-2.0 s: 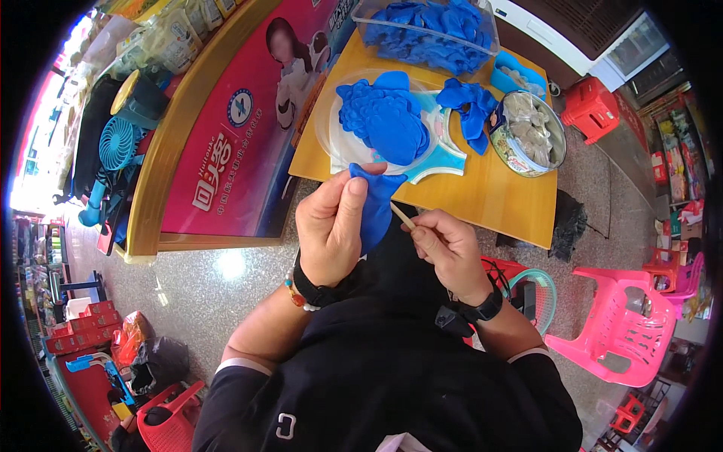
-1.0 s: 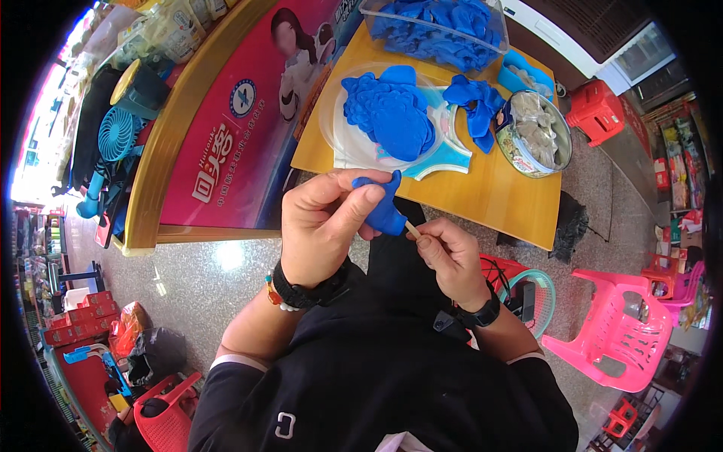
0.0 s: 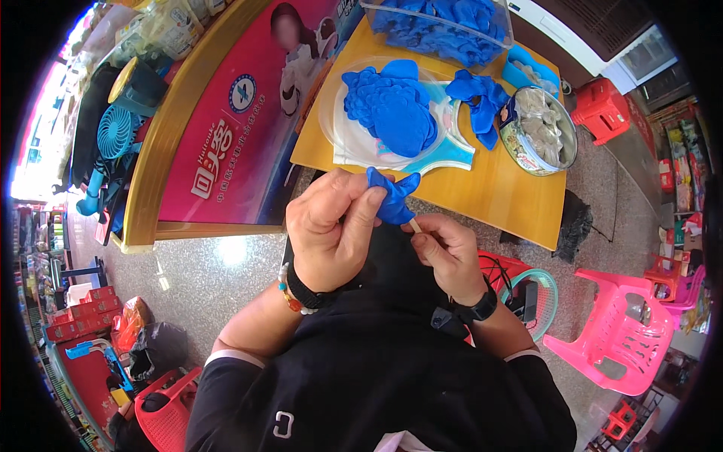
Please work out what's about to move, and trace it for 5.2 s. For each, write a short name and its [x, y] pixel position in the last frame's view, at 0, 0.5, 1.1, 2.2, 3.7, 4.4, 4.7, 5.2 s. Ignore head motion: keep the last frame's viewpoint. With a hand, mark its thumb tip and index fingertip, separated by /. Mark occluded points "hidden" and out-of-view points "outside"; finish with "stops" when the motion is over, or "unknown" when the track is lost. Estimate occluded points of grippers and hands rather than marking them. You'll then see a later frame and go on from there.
blue fabric piece: [393, 198] [394, 196] [367, 186] [379, 195] [394, 220] [373, 201] [373, 206] [378, 173]
wooden stick: [416, 227] [417, 227] [412, 222] [411, 228] [418, 235] [415, 215] [408, 221] [422, 201]
left hand: [379, 190]/[379, 191] [379, 184]/[379, 185] [350, 183]/[362, 172] [362, 186]/[363, 180] [371, 203]/[374, 205] [332, 171]/[346, 165] [360, 207]/[362, 197] [356, 204]/[326, 136]
right hand: [413, 237]/[408, 228] [422, 235]/[409, 228] [420, 229]/[407, 216] [413, 240]/[407, 232] [422, 239]/[413, 231] [428, 224]/[419, 223] [434, 233]/[426, 231] [436, 216]/[429, 211]

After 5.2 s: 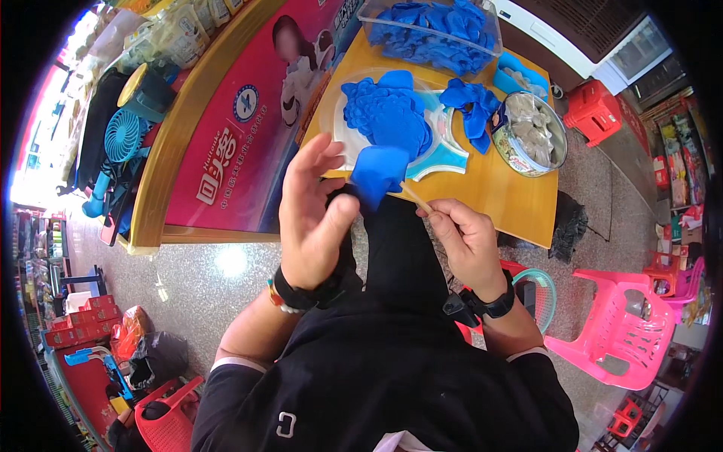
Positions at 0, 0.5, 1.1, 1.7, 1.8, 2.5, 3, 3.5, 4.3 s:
blue fabric piece: [378, 173] [380, 190] [370, 190] [366, 195] [364, 188] [371, 187] [372, 192] [372, 198] [386, 192]
wooden stick: [419, 201] [412, 210] [405, 214] [396, 225] [397, 225] [403, 213] [408, 212] [400, 217] [418, 206]
left hand: [360, 201]/[331, 141] [388, 201]/[387, 198] [348, 181]/[358, 180] [370, 188]/[367, 184] [388, 193]/[382, 185] [371, 193]/[374, 183] [357, 184]/[362, 181] [360, 182]/[365, 190] [389, 242]/[402, 232]
right hand: [432, 214]/[426, 210] [421, 220]/[412, 218] [420, 223]/[415, 219] [411, 231]/[406, 229] [409, 233]/[403, 230] [413, 226]/[400, 228] [421, 223]/[413, 219] [410, 225]/[401, 227] [424, 214]/[415, 213]

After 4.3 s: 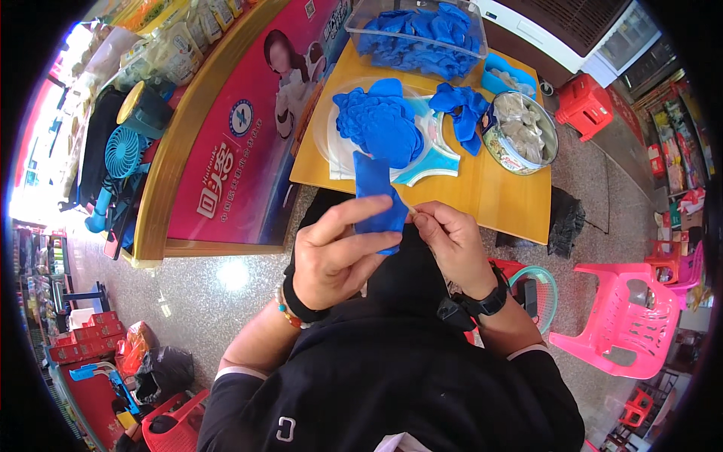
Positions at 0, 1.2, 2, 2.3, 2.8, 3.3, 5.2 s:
blue fabric piece: [378, 198] [372, 207] [362, 200] [357, 190] [377, 192] [368, 193] [371, 226]
wooden stick: [411, 210] [404, 224] [401, 222] [403, 223] [399, 224] [396, 228] [435, 172]
left hand: [384, 246]/[395, 235] [364, 205]/[361, 223] [327, 183]/[346, 177] [329, 188]/[338, 189] [368, 195]/[372, 191] [352, 179]/[359, 182] [372, 187]/[376, 186]
right hand: [418, 218]/[409, 217] [410, 230]/[401, 230] [412, 230]/[406, 232] [410, 234]/[400, 242] [407, 229]/[393, 240] [407, 234]/[395, 249] [402, 198]/[397, 199]

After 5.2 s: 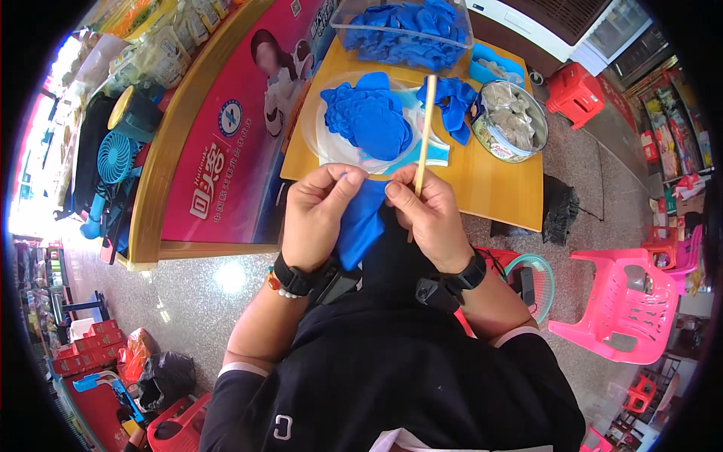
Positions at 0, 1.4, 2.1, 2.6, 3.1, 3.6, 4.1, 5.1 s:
blue fabric piece: [361, 217] [375, 178] [412, 179] [429, 163] [451, 109] [449, 99] stops
wooden stick: [423, 160] [450, 159] [463, 178] [476, 170] [478, 134] [453, 150] [459, 157] [458, 162]
left hand: [361, 178]/[364, 177] [364, 191]/[366, 175] outside/[498, 451] unknown
right hand: [391, 187]/[386, 189] [411, 174]/[415, 178] [435, 183]/[442, 187] [460, 171]/[463, 171] [462, 125]/[473, 121] [458, 170]/[461, 150] [460, 169]/[465, 147] [376, 139]/[376, 141]

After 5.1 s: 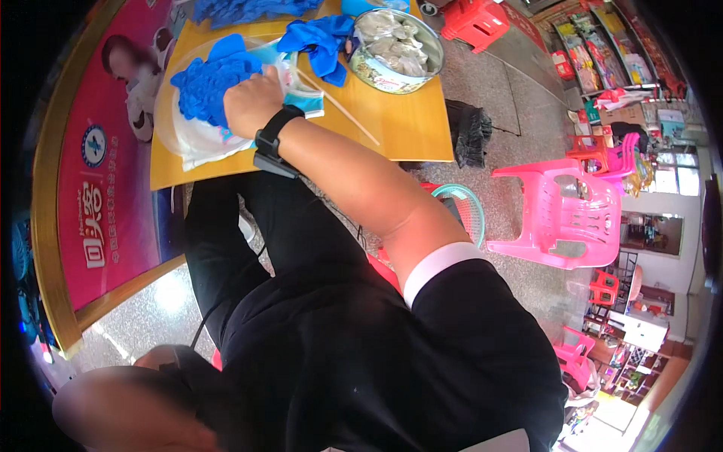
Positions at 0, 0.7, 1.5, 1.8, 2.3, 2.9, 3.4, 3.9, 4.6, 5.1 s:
blue fabric piece: [232, 88] [230, 81] [226, 92] [229, 86] [217, 120] [227, 165] [254, 189] [258, 184] [227, 208] [234, 207]
left hand: outside outside [220, 102]/[226, 104] [219, 105]/[222, 108] [210, 143]/[211, 151] [214, 181]/[225, 178] [254, 204]/[253, 221] [257, 195]/[267, 198] [233, 223]/[237, 223] [220, 231]/[229, 228]
right hand: [247, 105]/[249, 107] [246, 100]/[249, 97] [237, 102]/[238, 87] [240, 88]/[245, 69] [228, 118]/[237, 132] [238, 163]/[241, 172] [275, 163]/[280, 185] [278, 171]/[292, 186] [246, 217]/[246, 204] [237, 209]/[240, 198]

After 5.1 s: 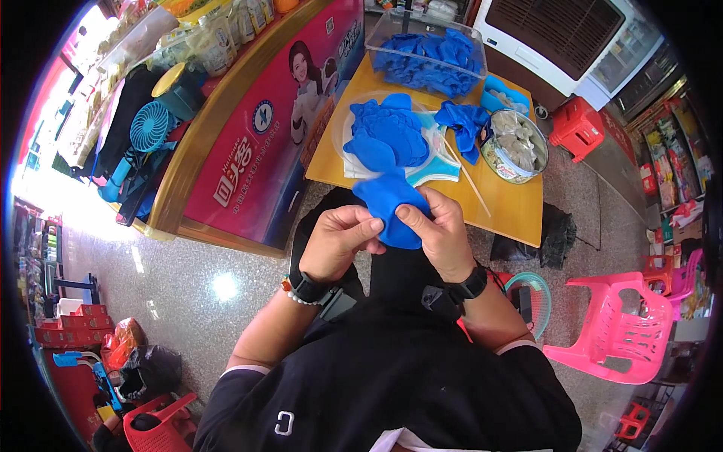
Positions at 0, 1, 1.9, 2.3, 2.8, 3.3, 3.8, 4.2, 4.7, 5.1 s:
blue fabric piece: [393, 208] [388, 205] [374, 209] [372, 212] [371, 190] [385, 194] [383, 185] [397, 197] [403, 226] [421, 235]
left hand: [374, 221]/[380, 222] [376, 200]/[383, 192] [376, 194]/[381, 188] [377, 191]/[385, 190] [374, 182]/[375, 181] [378, 192]/[385, 189] [372, 181]/[389, 170] [389, 197]/[401, 192] [402, 215]/[400, 203] [404, 232]/[415, 230]
right hand: [400, 208]/[399, 204] [384, 222]/[395, 216] [389, 203]/[393, 205] [383, 208]/[389, 212] [383, 199]/[396, 193] [399, 180]/[404, 180] [399, 182]/[402, 176] [402, 193]/[405, 181] [410, 209]/[413, 203] [428, 209]/[427, 205]

